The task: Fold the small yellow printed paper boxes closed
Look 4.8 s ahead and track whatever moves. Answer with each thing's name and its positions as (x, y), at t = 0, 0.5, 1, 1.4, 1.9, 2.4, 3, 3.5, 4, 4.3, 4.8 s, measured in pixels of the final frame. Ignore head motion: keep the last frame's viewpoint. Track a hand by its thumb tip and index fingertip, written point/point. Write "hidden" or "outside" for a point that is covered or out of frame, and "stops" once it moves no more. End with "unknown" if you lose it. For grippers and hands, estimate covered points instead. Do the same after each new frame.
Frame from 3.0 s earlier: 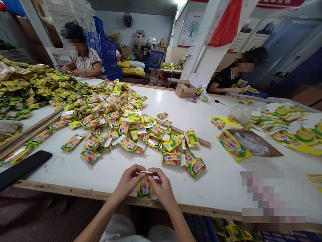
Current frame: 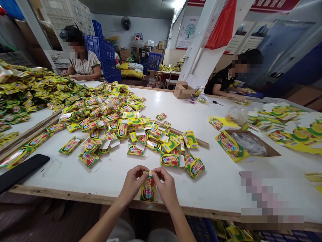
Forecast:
small yellow printed paper box: (148, 188) (170, 192) hidden hidden hidden hidden hidden hidden hidden hidden hidden
small yellow printed paper box: (92, 144) (92, 144) (108, 153) (134, 174) (148, 183) (152, 190) (151, 188) (152, 191) hidden hidden hidden
small yellow printed paper box: hidden hidden hidden (131, 161) (127, 164) (127, 164) (127, 164) (127, 164) (134, 161) (157, 182) (158, 189)
small yellow printed paper box: (89, 159) (89, 159) (89, 159) (122, 176) (125, 185) stops
left hand: (149, 172)/(149, 172) (134, 165)/(136, 157) (105, 143)/(106, 140) (128, 166)/(124, 155) (147, 180)/(146, 168) (150, 178)/(152, 173) (152, 175)/(153, 174) (150, 181)/(153, 177) (131, 163)/(135, 154) (149, 175)/(150, 162) (157, 178)/(160, 179)
right hand: (152, 171)/(152, 173) (178, 187)/(176, 184) (209, 188)/(209, 187) (135, 176)/(139, 165) (152, 183)/(156, 174) (157, 179)/(154, 179) (155, 173)/(155, 175) (159, 180)/(156, 179) (219, 202)/(220, 197) (168, 184)/(168, 177) (164, 179)/(162, 177)

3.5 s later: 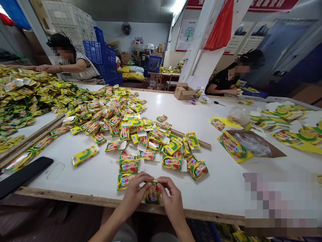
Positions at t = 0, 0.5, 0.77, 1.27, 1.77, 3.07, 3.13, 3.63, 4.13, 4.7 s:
small yellow printed paper box: (129, 166) (135, 162) (158, 183) (159, 191) (157, 191) hidden hidden hidden hidden hidden
small yellow printed paper box: (125, 182) (125, 182) (125, 182) (125, 182) (125, 182) (132, 187) (133, 187) (148, 190) (145, 190) (144, 188)
left hand: (151, 182)/(154, 179) (133, 164)/(136, 156) (151, 176)/(151, 164) (158, 179)/(161, 181) (158, 179)/(161, 179) (131, 189)/(136, 180) (135, 185)/(137, 181) (147, 182)/(145, 173) (146, 178)/(148, 175) (147, 174)/(147, 175)
right hand: (160, 181)/(157, 181) (222, 204)/(222, 199) (170, 186)/(170, 178) (166, 181)/(164, 179) (162, 180)/(160, 178) (212, 200)/(213, 197) (199, 197)/(199, 195) (156, 182)/(155, 175) (153, 178)/(150, 175) (152, 174)/(151, 175)

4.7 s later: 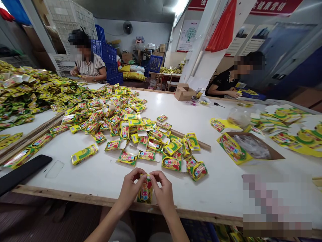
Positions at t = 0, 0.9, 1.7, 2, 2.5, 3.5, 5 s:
small yellow printed paper box: (128, 158) (135, 174) (143, 188) (140, 188) (140, 187) hidden hidden
small yellow printed paper box: (146, 155) (146, 155) (146, 155) (146, 155) (146, 155) (155, 164) (143, 193)
left hand: (147, 174)/(146, 175) (131, 176)/(138, 166) (141, 183)/(143, 173) (139, 177)/(140, 172) (141, 174)/(142, 173) (151, 170)/(153, 156) (141, 178)/(143, 176)
right hand: (152, 175)/(150, 176) (205, 197)/(205, 192) (149, 178)/(145, 176) (147, 176)/(147, 169) (145, 174)/(144, 174) (222, 205)/(222, 202) (146, 178)/(145, 177)

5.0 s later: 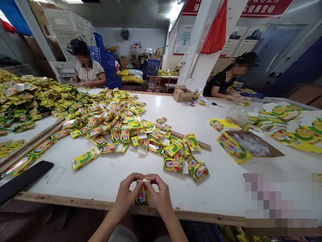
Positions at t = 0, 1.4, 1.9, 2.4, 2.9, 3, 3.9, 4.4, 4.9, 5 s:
small yellow printed paper box: (173, 165) (173, 165) (173, 165) (178, 165) (158, 185) (155, 185) (151, 194) (151, 193) (301, 240) hidden
left hand: (142, 181)/(144, 179) (142, 178)/(142, 180) (143, 186)/(142, 173) (174, 170)/(180, 159) (157, 182)/(156, 170) (155, 185)/(154, 170) (151, 180)/(153, 179) (150, 183)/(152, 182) (149, 185)/(150, 184) (150, 187)/(151, 186)

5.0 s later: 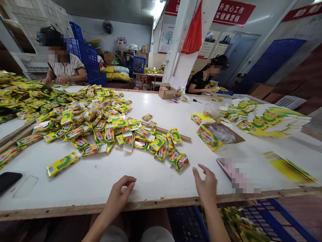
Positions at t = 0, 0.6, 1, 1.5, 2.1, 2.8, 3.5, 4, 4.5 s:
small yellow printed paper box: (182, 162) (142, 187) (138, 188) (137, 190) (137, 189) hidden hidden hidden hidden
long wooden stick: (168, 132) (168, 132) (168, 132) (168, 132) (168, 132) (168, 132) (168, 133) (172, 124) (176, 125)
left hand: (135, 183)/(136, 182) (141, 182)/(141, 171) (137, 179)/(139, 177) (137, 177)/(139, 176) (136, 180)/(139, 178) (136, 182)/(139, 182) stops
right hand: (196, 166)/(199, 166) (145, 181)/(145, 173) (143, 177)/(140, 177) stops

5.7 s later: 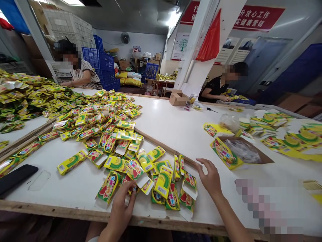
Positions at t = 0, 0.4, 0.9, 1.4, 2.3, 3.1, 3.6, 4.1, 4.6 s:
small yellow printed paper box: (135, 171) (136, 173) (139, 180) (138, 198) (139, 202) (139, 202) (162, 202) hidden hidden
small yellow printed paper box: (109, 186) (109, 186) (109, 186) (109, 186) (109, 186) (109, 186) (109, 186) (110, 182) (130, 189)
left hand: (134, 192)/(136, 182) (137, 184)/(145, 164) (139, 174)/(143, 163) (136, 189)/(132, 176) (137, 189)/(140, 185) (137, 191)/(141, 188) (125, 188)/(125, 177) (104, 195)/(107, 176) (126, 190)/(123, 176)
right hand: (197, 164)/(195, 160) (176, 193)/(172, 187) (141, 194)/(145, 179) (145, 196)/(149, 180) (144, 189)/(142, 186) (143, 191)/(142, 188) (171, 203)/(171, 195) (181, 210)/(182, 202) (134, 192)/(140, 180)

